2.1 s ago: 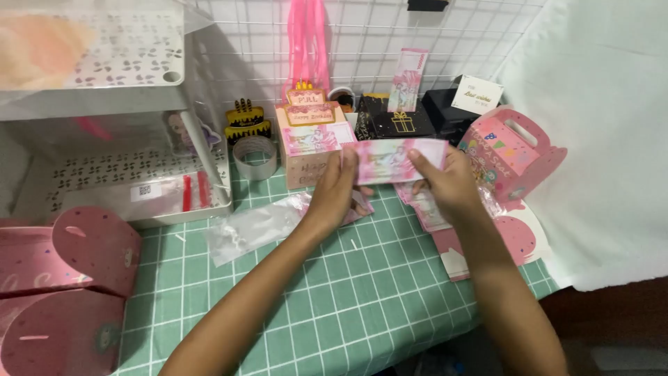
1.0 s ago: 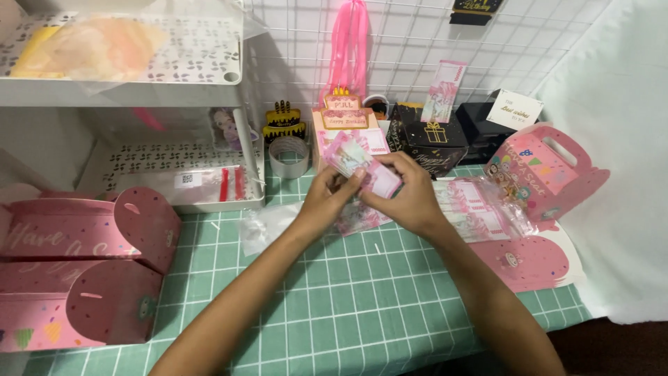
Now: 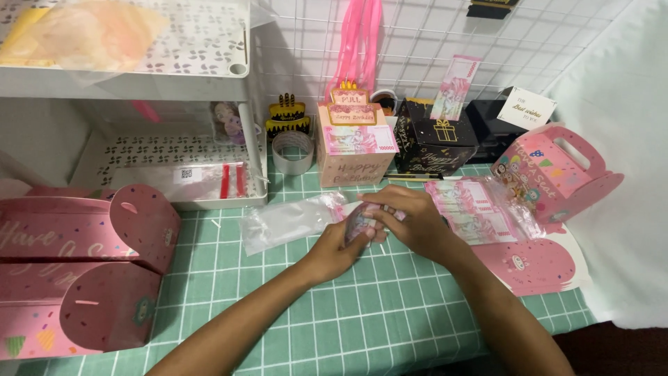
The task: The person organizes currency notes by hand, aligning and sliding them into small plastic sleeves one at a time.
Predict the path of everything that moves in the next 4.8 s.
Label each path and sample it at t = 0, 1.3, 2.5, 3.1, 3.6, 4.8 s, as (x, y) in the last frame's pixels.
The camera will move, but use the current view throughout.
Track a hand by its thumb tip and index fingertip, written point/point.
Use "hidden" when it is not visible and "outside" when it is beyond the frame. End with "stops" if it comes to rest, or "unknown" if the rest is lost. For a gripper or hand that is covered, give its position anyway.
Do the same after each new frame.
stack of pink banknotes: (363, 221) (374, 119) (363, 118) (358, 126) (352, 132) (347, 124)
left hand: (376, 236)/(377, 237) (360, 121)/(363, 132) (341, 110)/(346, 148) (350, 116)/(346, 129) (356, 133)/(346, 134) (339, 113)/(340, 134)
right hand: (368, 213)/(360, 197) (425, 102)/(430, 107) (402, 103)/(398, 102) (396, 113)/(394, 113) (380, 121)/(383, 118) (387, 113)/(381, 106)

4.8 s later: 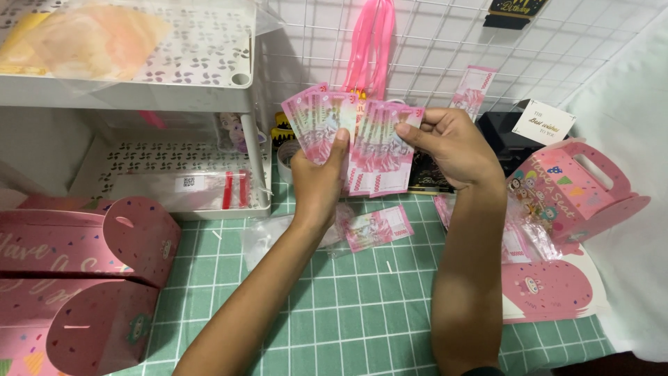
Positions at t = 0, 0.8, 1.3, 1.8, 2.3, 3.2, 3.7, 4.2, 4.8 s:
stack of pink banknotes: (356, 138) (358, 147) (361, 137) (354, 147) (361, 140) (351, 140) (356, 137) (352, 139) (416, 129)
left hand: (349, 128)/(349, 150) (374, 146)/(369, 160) (346, 125)/(355, 140) (363, 146)/(360, 155) (343, 130)/(351, 144) (358, 144)/(356, 151) (353, 130)/(364, 147) (353, 142)/(350, 149) (321, 118)/(335, 122)
right hand: (399, 128)/(393, 119) (376, 138)/(377, 127) (400, 119)/(399, 119) (372, 142)/(371, 129) (395, 130)/(390, 119) (370, 130)/(363, 117) (369, 119)/(363, 108) (365, 128)/(359, 111) (419, 119)/(414, 104)

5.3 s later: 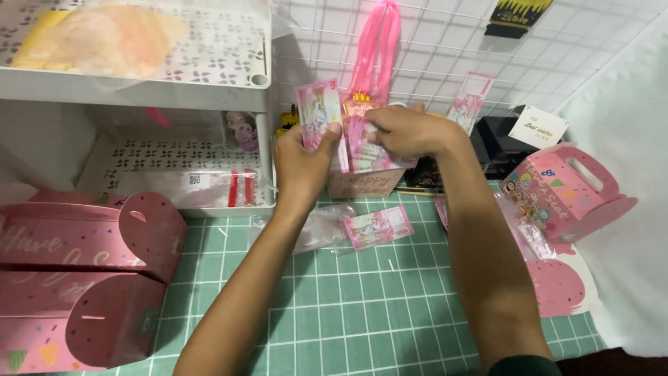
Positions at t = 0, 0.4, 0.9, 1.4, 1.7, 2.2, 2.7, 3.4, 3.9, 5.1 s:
stack of pink banknotes: (366, 148) (362, 156) (396, 153) stops
single pink banknote: (320, 117) (329, 127) (373, 149) (445, 213) (442, 217) (453, 211) (437, 234) (434, 233) (423, 232) (394, 230)
left hand: (344, 126)/(332, 146) (350, 130)/(334, 136) (379, 147)/(378, 154) (398, 253)/(387, 215) (398, 250)/(385, 214) (398, 250)/(386, 216) (398, 250)/(389, 216) (398, 254)/(393, 218) (397, 255)/(393, 218) (405, 256)/(401, 218)
right hand: (373, 141)/(368, 137) (361, 149)/(355, 134) (370, 136)/(368, 126) (436, 206)/(432, 196) (432, 210)/(433, 195) (445, 205)/(452, 189) (426, 231)/(427, 212) (428, 232)/(419, 210) (428, 230)/(417, 203) (428, 200)/(426, 200)

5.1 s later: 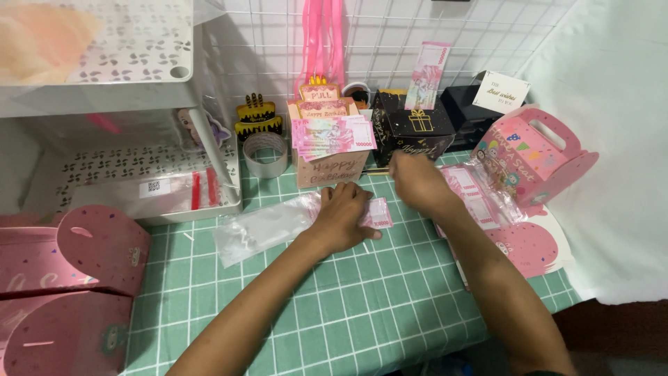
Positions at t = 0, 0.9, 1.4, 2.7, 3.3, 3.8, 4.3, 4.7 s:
stack of pink banknotes: (333, 136) (330, 135) (336, 131) (336, 196) (326, 198) (342, 200) (327, 201) (338, 199)
left hand: (376, 238)/(370, 199) (310, 162)/(293, 129) (334, 159)/(300, 111) (347, 183)/(344, 179) (329, 189)/(335, 189) (325, 190)/(332, 189) (332, 201)/(318, 187) (315, 186)/(317, 179)
right hand: (394, 178)/(393, 179) (353, 164)/(353, 125) (359, 158)/(359, 117) (342, 207)/(341, 207) (331, 206)/(341, 207) (369, 193)/(365, 203) (337, 206)/(348, 214) (358, 196)/(365, 193)

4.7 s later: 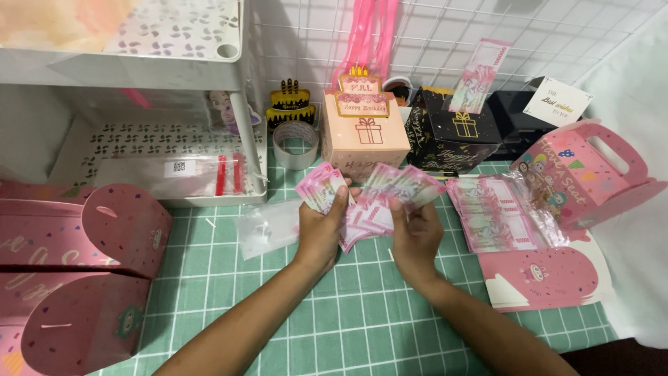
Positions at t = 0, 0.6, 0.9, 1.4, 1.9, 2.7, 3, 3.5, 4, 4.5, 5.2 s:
stack of pink banknotes: (367, 201) (352, 208) (358, 206) (363, 202) (355, 206) (357, 207) (354, 207) (361, 204) (355, 206) (357, 212) (368, 202)
left hand: (349, 187)/(351, 179) (361, 197)/(355, 189) (355, 193)/(354, 190) (355, 187)/(354, 182) (360, 199)/(356, 193) (359, 196)/(355, 188) (363, 199)/(354, 189) (352, 193)/(349, 187) (364, 195)/(360, 187) (371, 203)/(368, 196) (351, 185)/(356, 181)
right hand: (393, 201)/(400, 199) (361, 214)/(371, 217) (370, 208)/(373, 206) (378, 200)/(389, 201) (364, 213)/(370, 206) (371, 215)/(380, 207) (363, 214)/(369, 208) (381, 207)/(388, 205) (363, 216)/(369, 203) (366, 213)/(367, 210) (389, 202)/(395, 206)

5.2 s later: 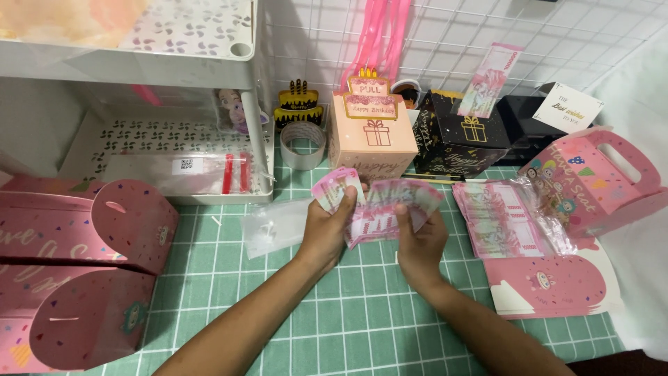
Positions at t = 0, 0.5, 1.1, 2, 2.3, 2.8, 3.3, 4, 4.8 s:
stack of pink banknotes: (375, 205) (364, 209) (374, 205) (366, 213) (374, 205) (370, 210) (377, 207) (375, 222) (378, 242)
left hand: (358, 187)/(363, 183) (366, 208)/(360, 191) (358, 185)/(365, 187) (369, 204)/(364, 196) (358, 186)/(368, 186) (373, 202)/(368, 197) (350, 181)/(367, 188) (398, 236)/(379, 212) (391, 247)/(400, 241)
right hand: (395, 205)/(401, 209) (373, 214)/(379, 209) (386, 203)/(391, 215) (373, 218)/(380, 210) (384, 203)/(392, 208) (380, 217)/(391, 209) (384, 213)/(395, 207) (388, 225)/(375, 206) (385, 230)/(383, 195)

